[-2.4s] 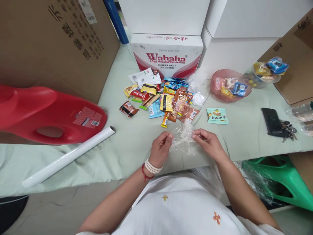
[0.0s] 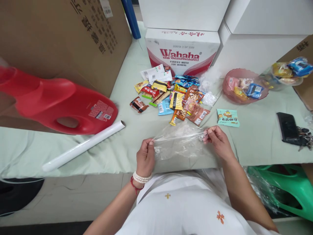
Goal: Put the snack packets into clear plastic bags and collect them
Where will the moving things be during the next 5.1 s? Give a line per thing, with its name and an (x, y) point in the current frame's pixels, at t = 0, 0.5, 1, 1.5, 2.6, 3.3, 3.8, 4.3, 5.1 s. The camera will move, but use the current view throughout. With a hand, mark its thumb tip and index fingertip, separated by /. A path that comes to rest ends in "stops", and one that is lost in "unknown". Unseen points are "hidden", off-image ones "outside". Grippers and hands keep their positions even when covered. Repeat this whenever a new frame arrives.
clear plastic bag: (179, 142) (182, 145) (187, 145) (187, 143) (183, 144) (181, 146) (176, 148) (182, 149) (182, 146)
brown snack packet: (199, 115) (199, 115) (199, 115) (199, 115) (199, 115) (199, 115) (199, 115) (203, 111) (212, 114)
left hand: (152, 143)/(155, 141) (173, 133)/(166, 125) (161, 125)/(159, 133) (161, 123)/(160, 130) (175, 141)/(176, 133) (170, 153)/(175, 142) (162, 146)/(163, 132) (164, 148)/(166, 135) (164, 148)/(166, 135)
right hand: (208, 130)/(208, 133) (194, 136)/(193, 134) (212, 130)/(211, 130) (214, 125)/(213, 123) (160, 181)/(156, 177) (199, 123)/(197, 125) (193, 162)/(188, 152) (199, 114)/(206, 109) (198, 109)/(201, 112)

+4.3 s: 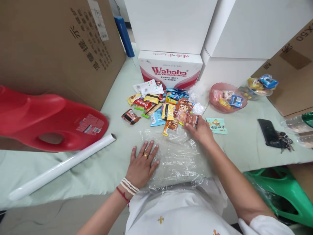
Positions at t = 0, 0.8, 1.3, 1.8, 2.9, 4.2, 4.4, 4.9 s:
clear plastic bag: (175, 160) (175, 157) (172, 157) (175, 158) (172, 153) (175, 158) (176, 161) (177, 159)
yellow and brown snack bars: (176, 117) (176, 117) (176, 117) (175, 119) (186, 102) (183, 121) (185, 129) (186, 131)
brown snack packet: (192, 121) (202, 125) (207, 127) stops
clear pink snack packet: (182, 116) (186, 117) (202, 109) (196, 107) hidden hidden hidden hidden
left hand: (157, 160)/(159, 146) (157, 160)/(159, 147) (157, 159)/(159, 147) (157, 161)/(160, 148) (159, 163)/(160, 149) (158, 162)/(159, 149) (158, 167)/(158, 152) (156, 161)/(155, 146)
right hand: (189, 123)/(196, 118) (189, 119)/(192, 121) (204, 107)/(205, 110) (181, 115)/(189, 117) (184, 103)/(188, 102) (185, 124)/(183, 120) (179, 138)/(178, 133) (178, 133)/(183, 132)

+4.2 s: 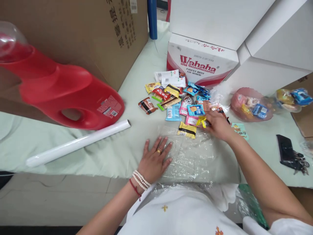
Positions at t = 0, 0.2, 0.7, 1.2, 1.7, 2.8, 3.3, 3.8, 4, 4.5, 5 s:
clear plastic bag: (188, 157) (189, 161) (190, 160) (181, 158) (182, 160) (182, 149) (183, 149) (187, 154) (186, 154) (186, 154) (190, 151)
yellow and brown snack bars: (203, 121) (212, 132) (207, 133) (175, 159) (178, 152) (183, 153) (185, 152) stops
left hand: (170, 158)/(172, 144) (169, 162)/(171, 147) (168, 156)/(169, 140) (165, 160)/(166, 143) (164, 159)/(166, 142) (155, 144)/(152, 139) (178, 157)/(183, 150) (167, 170)/(178, 164) (160, 156)/(160, 142) (158, 155)/(152, 151) (183, 157)/(185, 152)
right hand: (204, 125)/(202, 120) (203, 140)/(200, 134) (198, 133)/(203, 133) (177, 168)/(175, 146) (185, 157)/(184, 151) (204, 134)/(202, 129) (184, 134)/(182, 135) (187, 164)/(175, 160) (186, 163)/(174, 159) (185, 165)/(174, 159) (193, 162)/(187, 158)

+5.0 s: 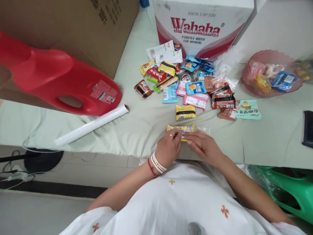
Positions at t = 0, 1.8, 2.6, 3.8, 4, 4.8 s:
clear plastic bag: (185, 133) (270, 75) hidden (280, 71) stops
yellow and brown snack bars: (181, 132) (269, 74) hidden (280, 71) stops
clear plastic bag: hidden hidden (249, 66) (194, 132) (193, 132) (196, 134)
left hand: (180, 138)/(183, 134) (160, 145)/(164, 143) (161, 144)/(164, 143) (191, 136)/(191, 136) (193, 137)/(193, 139) (186, 132)/(184, 137)
right hand: (189, 143)/(184, 139) (286, 64)/(291, 66) (261, 68)/(258, 68) (194, 136)/(195, 133) (195, 135)/(195, 137) (210, 134)/(209, 139)

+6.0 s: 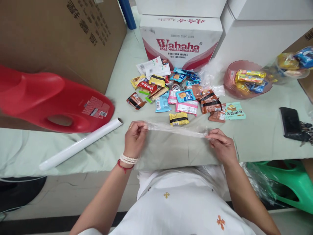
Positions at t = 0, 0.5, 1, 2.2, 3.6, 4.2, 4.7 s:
clear plastic bag: (177, 131) (184, 137) (186, 141) (181, 142) (186, 139) (177, 143) (182, 142)
left hand: (147, 127)/(144, 127) (187, 139)/(184, 143) (176, 138)/(174, 141) (172, 115)/(167, 120) (175, 137)/(173, 141) (161, 140)/(161, 135) (176, 137)/(173, 145)
right hand: (209, 137)/(206, 137) (196, 157)/(186, 156) (196, 135)/(195, 137) (194, 142)/(195, 146) (195, 149)/(196, 143) (188, 146)/(187, 144) (191, 142)/(188, 143)

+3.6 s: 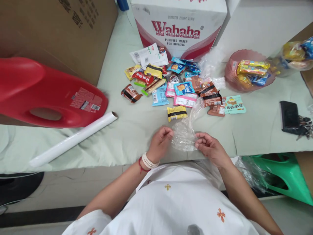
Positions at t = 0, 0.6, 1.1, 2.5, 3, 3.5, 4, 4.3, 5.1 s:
clear plastic bag: (185, 134) (175, 138) (181, 137) (180, 136) (175, 142) (181, 144) (181, 142) stops
brown snack packet with black stripe: (212, 99) (212, 99) (212, 99) (212, 99) (212, 99) (207, 97) (204, 94) (225, 83) (195, 115)
left hand: (173, 132)/(171, 136) (158, 135)/(158, 130) (174, 132)/(171, 140) (149, 121)/(153, 125) (163, 142)/(165, 129) (160, 141)/(163, 127) (161, 136)/(163, 124) (165, 138)/(165, 125) (164, 145)/(162, 130)
right hand: (194, 144)/(194, 138) (187, 141)/(185, 139) (189, 137)/(187, 137) (208, 113)/(207, 114) (194, 142)/(187, 129) (209, 106)/(207, 94) (209, 99)/(200, 89) (218, 94)/(220, 81) (193, 123)/(191, 111)

